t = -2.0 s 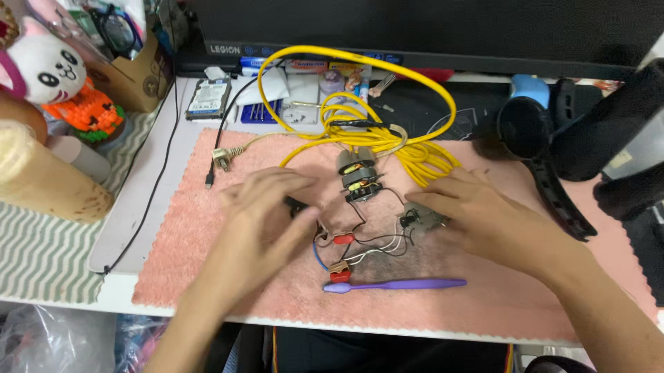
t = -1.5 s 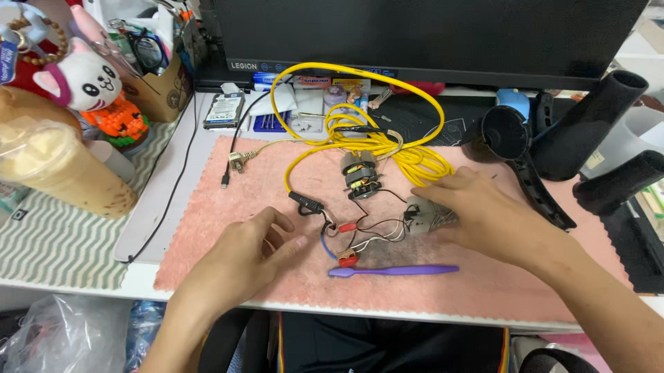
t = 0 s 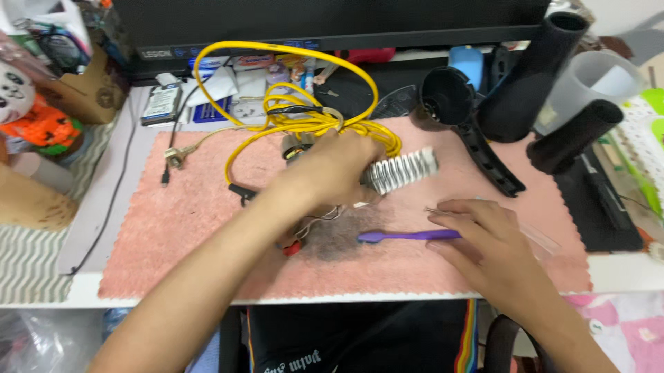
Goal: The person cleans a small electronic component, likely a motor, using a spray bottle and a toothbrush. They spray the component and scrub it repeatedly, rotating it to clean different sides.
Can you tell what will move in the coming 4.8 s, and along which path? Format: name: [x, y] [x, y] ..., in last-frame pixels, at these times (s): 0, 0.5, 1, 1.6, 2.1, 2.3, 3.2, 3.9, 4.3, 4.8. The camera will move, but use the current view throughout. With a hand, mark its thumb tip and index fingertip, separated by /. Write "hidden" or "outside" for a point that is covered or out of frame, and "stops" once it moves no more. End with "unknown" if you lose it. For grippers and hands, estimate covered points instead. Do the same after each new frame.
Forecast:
small motor with gray fan: [297, 147] hidden hidden [308, 168] [354, 210] [349, 211] [341, 208] [331, 219] [351, 214] [324, 215]
coiled heating element: [400, 172] [283, 139] [277, 152] [235, 174] [315, 299] [339, 310] [300, 316] [239, 251] [239, 250] [201, 239]
purple toothbrush: [415, 235] [394, 232] stops
yellow power cord with black end: [242, 192] [242, 192] [242, 192] [242, 192] [242, 192] [242, 192] [221, 153] [217, 172] [216, 178] [216, 178]
left hand: [374, 198]/[372, 176] [301, 178]/[303, 155] [289, 196]/[294, 147] [252, 220]/[262, 172] [301, 297]/[333, 276] [304, 311]/[317, 304] [219, 167]/[227, 157] [190, 207]/[207, 191] [237, 288]/[237, 236] [194, 250]/[208, 227]
right hand: [432, 247]/[429, 220] [380, 172]/[357, 150] [323, 184]/[301, 160] [343, 160]/[312, 154] [396, 220]/[347, 194] [389, 229]/[343, 186] [310, 308]/[274, 288] [316, 275]/[291, 215] [340, 258]/[335, 181] [305, 239]/[298, 187]

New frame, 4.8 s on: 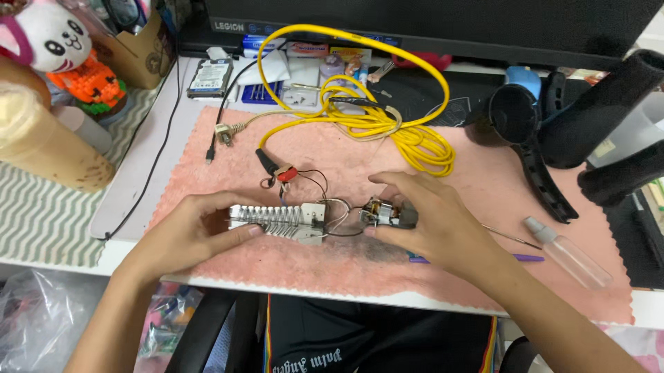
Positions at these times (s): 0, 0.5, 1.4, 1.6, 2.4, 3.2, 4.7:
small motor with gray fan: [390, 214] [386, 228] [391, 226] [390, 230] [387, 218] [361, 207] [364, 217]
coiled heating element: [278, 222] [295, 248] [295, 248] [295, 248] [298, 235] [240, 210] [247, 219]
purple toothbrush: [514, 257] [514, 257] [512, 246] [506, 241] [480, 237] stops
left hand: [260, 232]/[273, 209] [274, 241]/[267, 215] [407, 261]/[402, 190] [409, 269]/[402, 195] [311, 260]/[304, 225] [253, 223]/[241, 199] [358, 240]/[363, 191]
right hand: [369, 235]/[370, 183] [449, 248]/[446, 210] [522, 262]/[515, 250] [520, 260]/[515, 247] [384, 243]/[385, 194] [364, 227]/[355, 187] [385, 243]/[386, 196]

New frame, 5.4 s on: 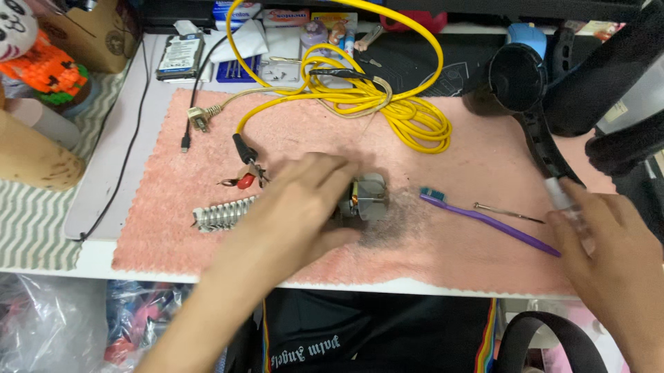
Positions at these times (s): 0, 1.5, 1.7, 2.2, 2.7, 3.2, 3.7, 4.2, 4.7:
small motor with gray fan: [363, 197] [359, 210] stops
clear spray bottle: [569, 209] [526, 243] [485, 247] [453, 258] [450, 265] [457, 249] [459, 248] [451, 256] [455, 251]
left hand: [355, 241]/[362, 160] [349, 238]/[360, 184] [345, 241]/[354, 200] [344, 245]/[345, 206] [341, 243]/[347, 203] [344, 242]/[345, 208] [340, 245]/[342, 211] [355, 245]/[344, 207] [357, 250]/[367, 191]
right hand: [552, 219]/[564, 182] [508, 238]/[521, 200] [450, 255]/[479, 187] [427, 268]/[431, 203] [426, 268]/[433, 224] [430, 259]/[444, 200] [435, 259]/[446, 203] [428, 261]/[439, 216] [430, 263]/[444, 208]

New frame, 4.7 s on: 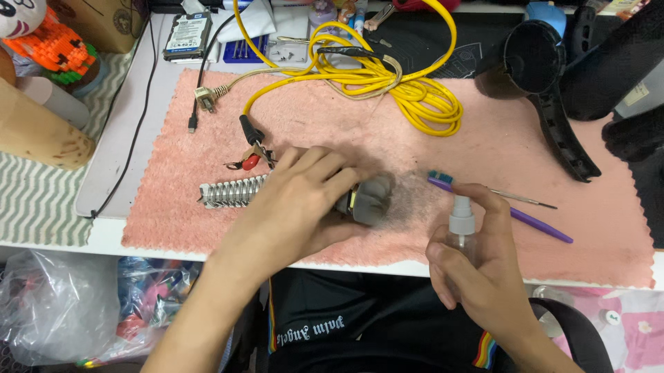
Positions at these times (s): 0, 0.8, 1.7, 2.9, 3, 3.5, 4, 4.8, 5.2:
small motor with gray fan: [365, 199] [365, 192] [367, 169] [372, 181] [372, 181] [369, 181] [366, 185] stops
purple toothbrush: [513, 212] [513, 212] [492, 200] [435, 176] [444, 170] [441, 183] [443, 193] [448, 192] [442, 193]
clear spray bottle: [462, 238] [545, 202] [598, 199] stops
left hand: [362, 235]/[374, 174] [357, 227]/[370, 148] [347, 206]/[346, 135] [366, 209]/[371, 148] [367, 210]/[371, 150] [366, 209]/[367, 152] [352, 219]/[355, 175] [355, 222]/[360, 174] [355, 223]/[360, 173]
right hand: [436, 249]/[453, 193] [513, 207]/[541, 144] [490, 216]/[497, 192] [458, 179]/[450, 175] [463, 165]/[464, 166] [459, 185]/[461, 179] [465, 194]/[461, 191] [472, 195]/[464, 194] [464, 197]/[454, 195]

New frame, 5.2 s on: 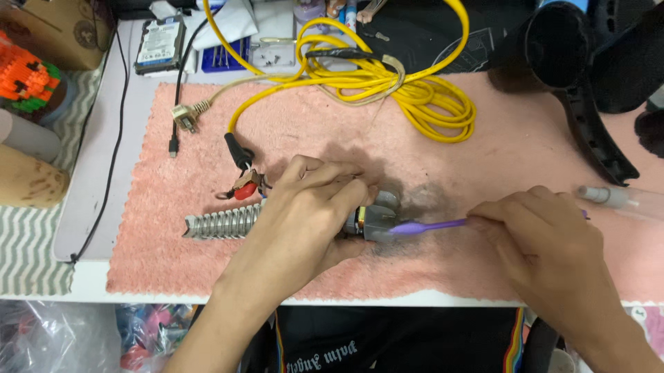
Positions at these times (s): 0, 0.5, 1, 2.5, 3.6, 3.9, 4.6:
purple toothbrush: [462, 222] [431, 226] [432, 230] [432, 237] [445, 240] [449, 250] [460, 255]
left hand: [362, 256]/[364, 204] [361, 244]/[362, 212] [363, 250]/[364, 207] [367, 250]/[365, 202] [365, 255]/[375, 180] [365, 255]/[373, 184] [364, 257]/[371, 185]
right hand: [485, 219]/[474, 218] [451, 226]/[439, 222] [446, 233]/[443, 222] [447, 252]/[449, 254] [459, 252]/[464, 262] [464, 262]/[472, 283] [478, 266]/[488, 281]

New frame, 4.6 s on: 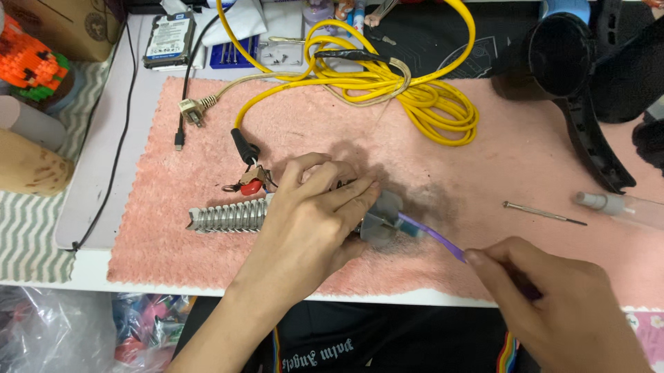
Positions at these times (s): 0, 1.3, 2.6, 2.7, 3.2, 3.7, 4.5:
small motor with gray fan: [378, 220] [376, 222] [372, 216] [370, 221] [370, 218] [366, 221] [361, 224]
purple toothbrush: [461, 255] [463, 222] [439, 243] [431, 251] [450, 259] [453, 255] [433, 263]
left hand: [366, 254]/[376, 182] [369, 255]/[382, 190] [367, 243]/[374, 186] [367, 251]/[381, 188] [373, 241]/[367, 194] [361, 257]/[362, 203] [352, 252]/[351, 211]
right hand: [477, 265]/[487, 281] [480, 238]/[468, 244] [446, 261]/[431, 238] [439, 272]/[423, 244] [468, 283]/[441, 251] [471, 275]/[450, 247] [457, 288]/[436, 264]

